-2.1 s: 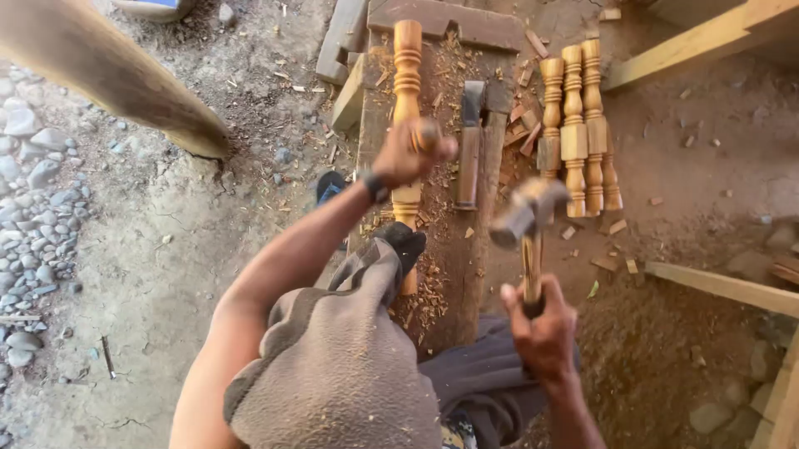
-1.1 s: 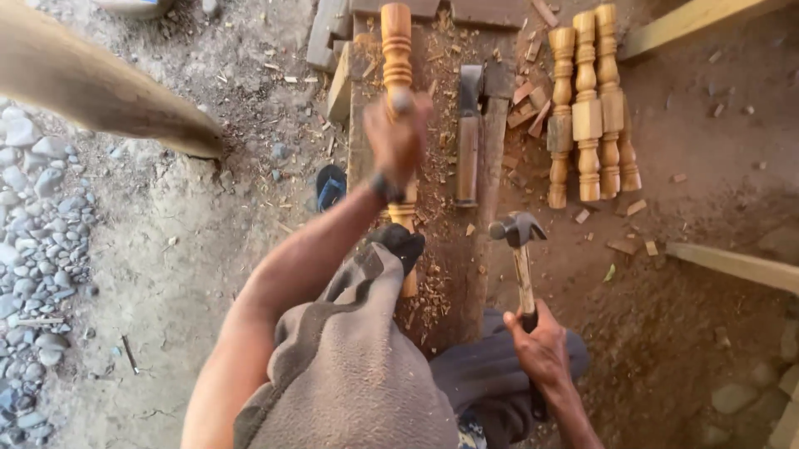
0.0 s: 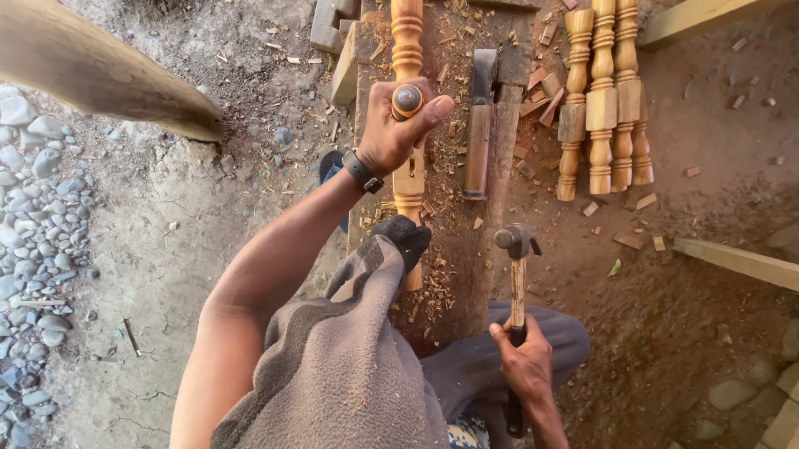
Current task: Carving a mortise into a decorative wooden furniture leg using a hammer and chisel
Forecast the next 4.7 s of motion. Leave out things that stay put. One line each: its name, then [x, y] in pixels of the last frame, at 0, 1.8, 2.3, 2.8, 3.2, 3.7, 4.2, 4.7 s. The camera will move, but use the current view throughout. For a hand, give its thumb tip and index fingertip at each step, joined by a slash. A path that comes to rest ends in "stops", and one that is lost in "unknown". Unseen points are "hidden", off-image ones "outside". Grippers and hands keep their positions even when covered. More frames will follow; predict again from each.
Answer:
claw hammer with wooden handle: [518, 299] outside [712, 98] [522, 197] [571, 192] [499, 154] [495, 153] [520, 245]
chisel with orange and black handle: [407, 115] [434, 120] [431, 119] [416, 161] [425, 88] [420, 129] [415, 128] [407, 174]
left hand: [446, 106]/[428, 124] [462, 122]/[448, 128] [459, 129]/[442, 132] [454, 157]/[434, 159] [451, 71]/[441, 71] [469, 122]/[454, 131] [460, 129]/[472, 97] [428, 146]/[414, 165]
right hand: [495, 329]/[502, 334] outside/[788, 163] [665, 161]/[679, 164] [525, 245]/[536, 245] [548, 247]/[558, 251] [579, 187]/[597, 172] [549, 207]/[539, 187] [513, 293]/[521, 293]

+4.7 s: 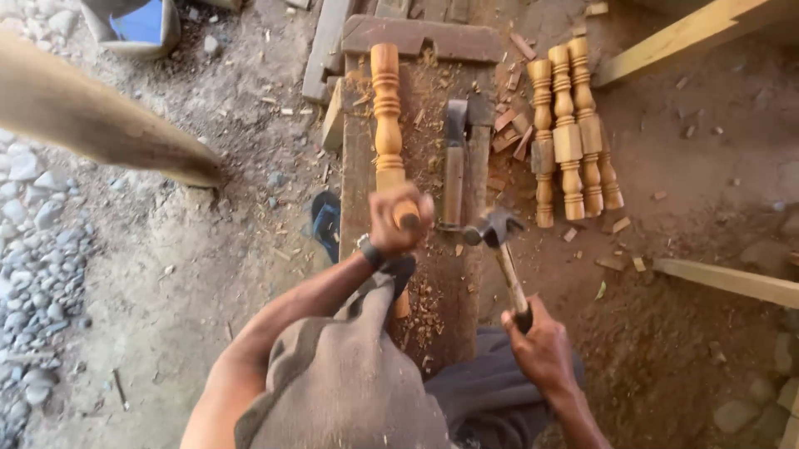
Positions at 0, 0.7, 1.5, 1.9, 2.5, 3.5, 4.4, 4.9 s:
claw hammer with wooden handle: [511, 277] [524, 325] [508, 337] [516, 309] [482, 195] [732, 205] [500, 244] [673, 171]
chisel with orange and black handle: [404, 213] [391, 147] [427, 163] [404, 156] [410, 175] [419, 164] [412, 254] [409, 163]
left hand: [423, 188]/[411, 205] [421, 137]/[420, 144] [465, 172]/[441, 179] [444, 156]/[426, 169] [454, 170]/[437, 174] [443, 171]/[423, 177] [436, 253]/[426, 254] [438, 161]/[419, 172]
right hand: [508, 323]/[516, 324] [503, 369]/[510, 373] [491, 378]/[497, 381] [501, 353]/[510, 353] [538, 227]/[556, 215] [618, 193]/[636, 204] [508, 288]/[515, 282] [581, 235]/[600, 239]

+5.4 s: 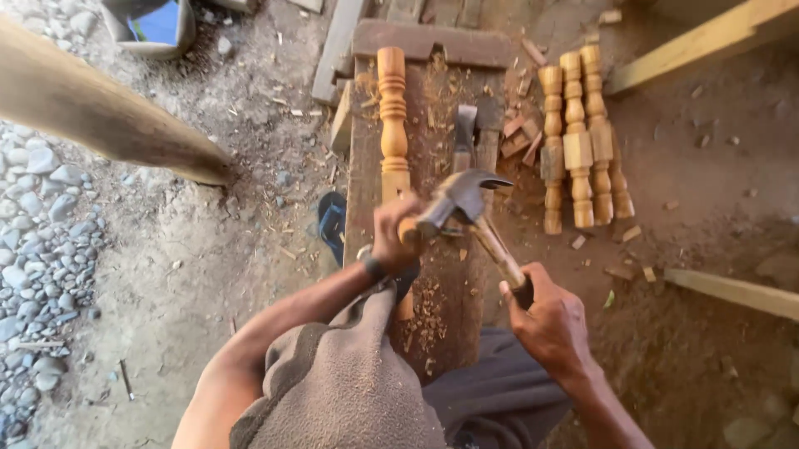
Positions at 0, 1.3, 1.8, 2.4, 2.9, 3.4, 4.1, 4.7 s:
claw hammer with wooden handle: [496, 249] [529, 376] [530, 347] [476, 174] outside [487, 195] [488, 188] [455, 192]
chisel with orange and black handle: [406, 227] [388, 149] [410, 152] [401, 158] [416, 137] [409, 129] [416, 190] [395, 178]
left hand: [430, 203]/[420, 213] [423, 144]/[407, 157] [444, 152]/[431, 159] [449, 144]/[435, 147] [440, 142]/[430, 148] [437, 125]/[435, 129] [439, 160]/[440, 163] [413, 173]/[417, 165]
right hand: [507, 288]/[515, 282] [520, 394]/[520, 408] [512, 375]/[520, 382] [516, 235]/[518, 228] [694, 162]/[723, 199] [513, 235]/[519, 227] [516, 235]/[522, 225] [481, 241]/[488, 234]

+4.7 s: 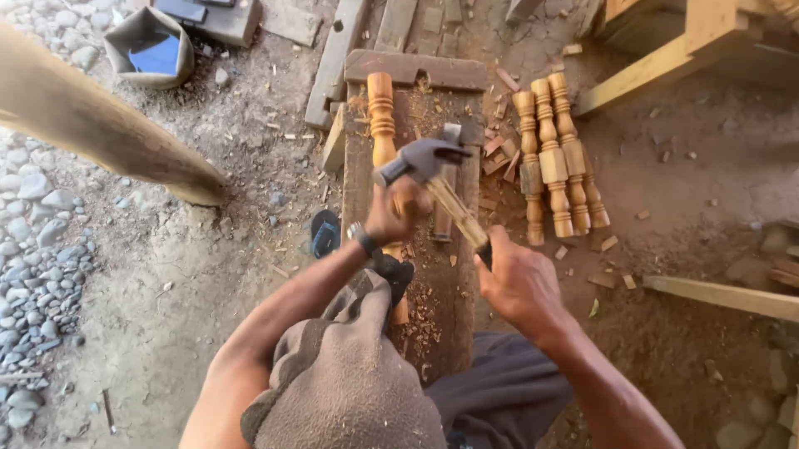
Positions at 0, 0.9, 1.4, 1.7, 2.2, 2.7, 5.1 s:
claw hammer with wooden handle: [457, 210] [526, 389] [536, 384] [540, 371] [534, 387] [537, 400] [519, 191]
chisel with orange and black handle: [401, 197] [384, 113] [413, 140] [346, 204] [410, 161] [387, 174] [425, 185]
turned wooden furniture leg: [388, 190] [388, 190] [388, 190] [403, 183] [406, 206] stops
left hand: [417, 192]/[421, 185] [401, 92]/[401, 97] [420, 94]/[418, 108] [423, 185]/[393, 137] [419, 166]/[418, 138] [411, 161]/[406, 162] [451, 186]/[437, 193]
right hand: [482, 255]/[489, 249] [505, 415]/[510, 416] [523, 403]/[520, 408] [529, 395]/[524, 401] [526, 411]/[519, 427] [530, 422]/[524, 436] [529, 247]/[543, 239]

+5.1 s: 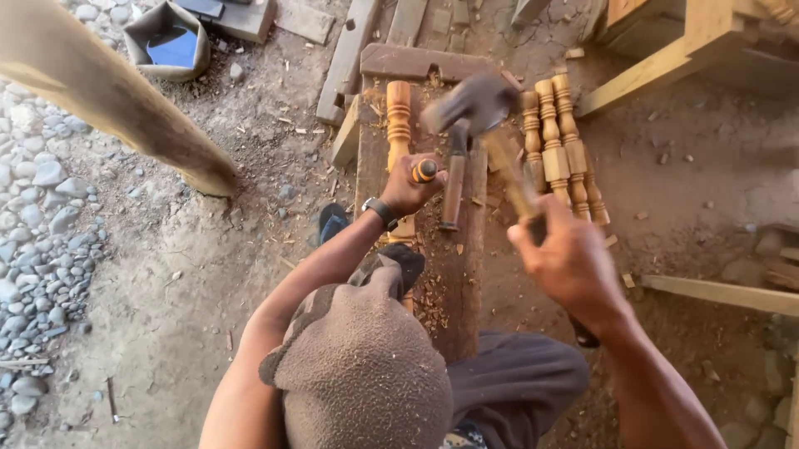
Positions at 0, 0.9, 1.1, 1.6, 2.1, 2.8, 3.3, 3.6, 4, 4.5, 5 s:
claw hammer with wooden handle: [512, 177] [520, 276] [514, 258] [528, 266] [528, 261] [531, 261] [534, 265] [558, 290] [516, 259] [612, 209] [677, 186]
chisel with orange and black handle: [422, 175] [421, 266] [409, 205] [443, 290] [438, 269] [438, 262] [436, 259] [427, 238] [423, 218] [419, 190] [422, 183]
left hand: [447, 175]/[434, 183] [445, 280]/[433, 283] [437, 191]/[430, 209] [456, 327]/[456, 312] [466, 289]/[450, 282] [467, 279]/[453, 274] [464, 267]/[452, 265] [451, 237]/[438, 240] [445, 228]/[437, 221] [443, 200]/[434, 203] [445, 193]/[436, 197]
right hand: [521, 232]/[535, 223] [508, 316]/[516, 319] [500, 298]/[510, 302] [510, 295]/[523, 300] [508, 293]/[521, 296] [510, 294]/[523, 294] [514, 299]/[527, 298] [539, 307]/[549, 300] [524, 278]/[526, 274] [559, 257]/[567, 255] [586, 235]/[601, 239]

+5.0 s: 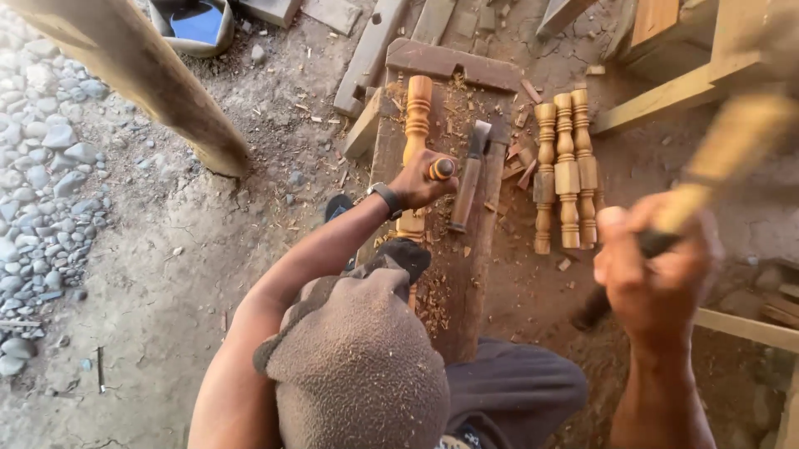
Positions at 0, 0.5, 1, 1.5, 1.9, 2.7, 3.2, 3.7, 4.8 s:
claw hammer with wooden handle: [699, 185] [639, 212] [518, 274] [520, 316] [520, 325] [505, 330] [538, 259] [585, 177] [506, 287]
chisel with orange and black handle: [437, 173] [436, 179] [427, 231] [422, 204] [422, 140] [413, 150] [431, 190] [426, 171] [408, 194]
left hand: [459, 186]/[449, 189] [463, 186]/[451, 188] [446, 220]/[436, 227] [443, 226]/[430, 224] [428, 162]/[432, 169] [438, 148]/[433, 153] [454, 207]/[437, 205] [449, 188]/[436, 189] [433, 176]/[428, 187]
right hand: [601, 230]/[618, 232] [573, 229]/[589, 217] [512, 310]/[518, 309] [503, 355]/[508, 358] [502, 361]/[507, 363] [486, 367]/[493, 370] [515, 294]/[524, 302] [557, 231]/[574, 230] [491, 320]/[499, 323]

